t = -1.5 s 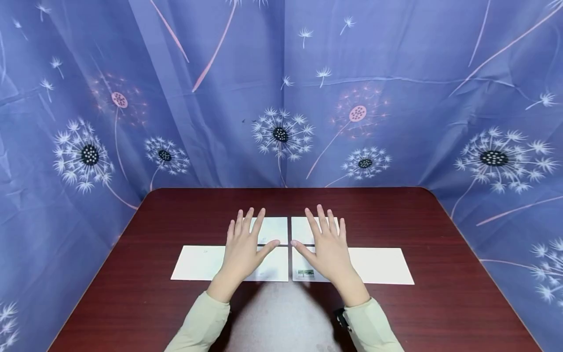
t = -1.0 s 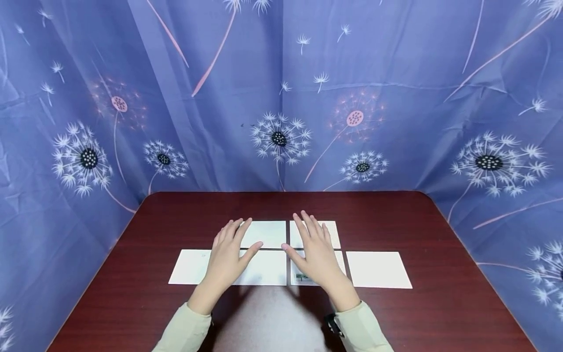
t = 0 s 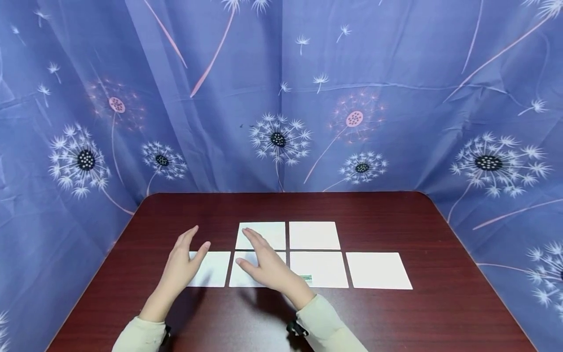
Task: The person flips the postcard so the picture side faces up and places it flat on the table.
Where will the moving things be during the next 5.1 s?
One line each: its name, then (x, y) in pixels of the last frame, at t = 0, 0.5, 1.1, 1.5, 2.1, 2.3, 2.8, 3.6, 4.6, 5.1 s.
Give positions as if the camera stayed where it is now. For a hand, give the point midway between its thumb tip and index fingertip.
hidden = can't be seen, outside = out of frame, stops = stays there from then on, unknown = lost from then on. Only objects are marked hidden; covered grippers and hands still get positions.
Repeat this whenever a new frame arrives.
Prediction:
postcard with blue front and white back: (201, 269) (201, 269) (200, 269) (202, 270) (202, 269) (202, 269) (201, 269) (201, 266) (201, 261) (199, 255)
left hand: (206, 234) (191, 240) (187, 253) unknown
right hand: (243, 244) (227, 256) (223, 266) (221, 268) (218, 268) (218, 269) (221, 267) (226, 264) (232, 258) (228, 254)

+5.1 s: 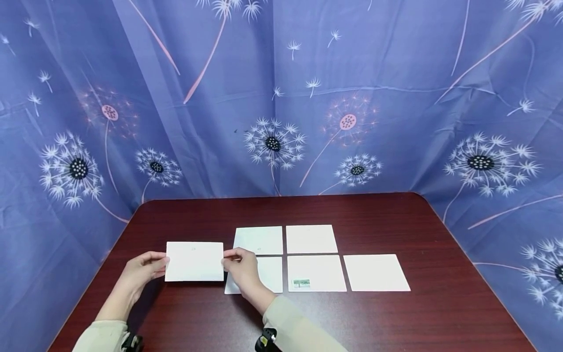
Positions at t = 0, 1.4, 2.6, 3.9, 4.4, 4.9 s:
postcard with blue front and white back: (194, 261) (190, 257) (189, 265) (192, 273) stops
left hand: (173, 259) (163, 252) (167, 264) (173, 272) (173, 271) unknown
right hand: (225, 260) (224, 250) (220, 264) (220, 275) unknown

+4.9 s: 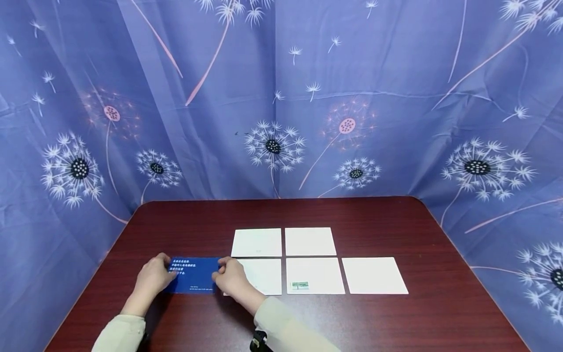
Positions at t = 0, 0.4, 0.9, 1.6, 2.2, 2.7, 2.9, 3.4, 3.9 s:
right hand: (219, 269) (228, 259) (256, 251) (277, 265) (278, 271) (280, 268) stops

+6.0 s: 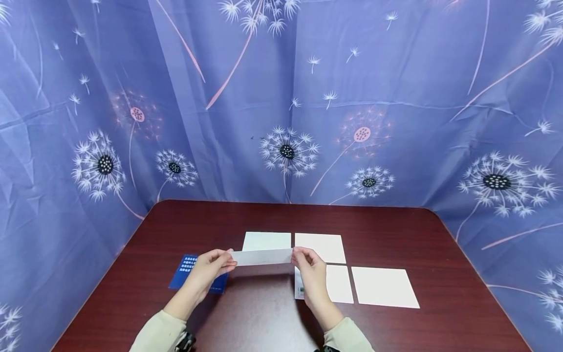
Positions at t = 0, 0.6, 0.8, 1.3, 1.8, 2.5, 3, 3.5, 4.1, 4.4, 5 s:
postcard with red front and white back: (262, 257) (262, 266) (262, 266) (262, 265) (261, 268) (261, 278) stops
left hand: (235, 256) (237, 258) (237, 258) (238, 257) (240, 262) (242, 275) (243, 277) (241, 276) (239, 266) (251, 260) (288, 260)
right hand: (297, 250) (295, 254) (295, 255) (295, 255) (292, 264) (289, 275) (289, 278) (289, 277) (294, 270) (304, 266) (336, 265)

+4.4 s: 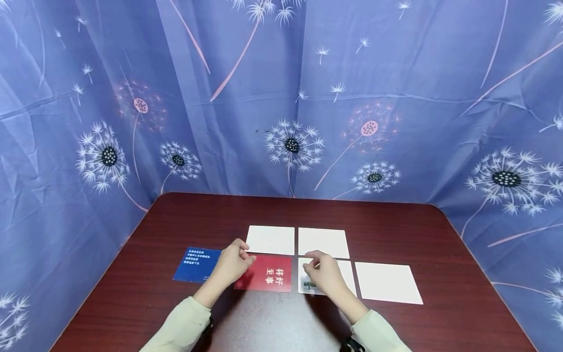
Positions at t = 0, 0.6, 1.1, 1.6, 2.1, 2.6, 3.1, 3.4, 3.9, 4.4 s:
postcard with green front and white back: (326, 277) (326, 277) (326, 277) (326, 277) (326, 277) (326, 276) (327, 276) (328, 275) (329, 272) (329, 264)
left hand: (255, 254) (292, 255) (306, 268) (309, 273) (308, 271) (305, 269) (303, 268) (303, 266) (304, 261) (302, 258)
right hand: (308, 261) (340, 260) (351, 270) (351, 274) (354, 272) (358, 271) (361, 273) (361, 273) (363, 268) (363, 260)

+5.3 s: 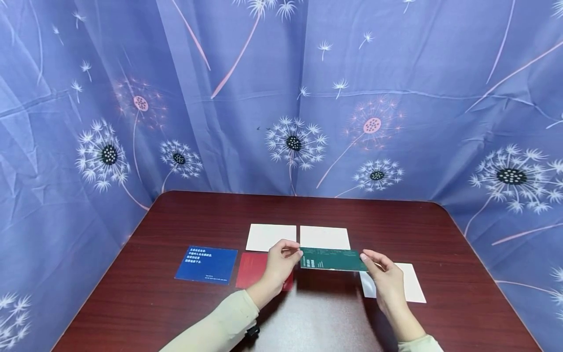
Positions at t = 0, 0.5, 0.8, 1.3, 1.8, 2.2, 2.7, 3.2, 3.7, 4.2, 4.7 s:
postcard with green front and white back: (333, 259) (332, 264) (330, 265) (328, 270) (328, 276) stops
left hand: (304, 251) (307, 252) (307, 254) (304, 263) (306, 268) (308, 270) (307, 267) (311, 263) (347, 268) (370, 272) (373, 277)
right hand: (364, 253) (363, 258) (362, 262) (358, 267) (357, 273) (356, 273) (357, 274) (359, 270) (390, 266) (416, 273) (417, 276)

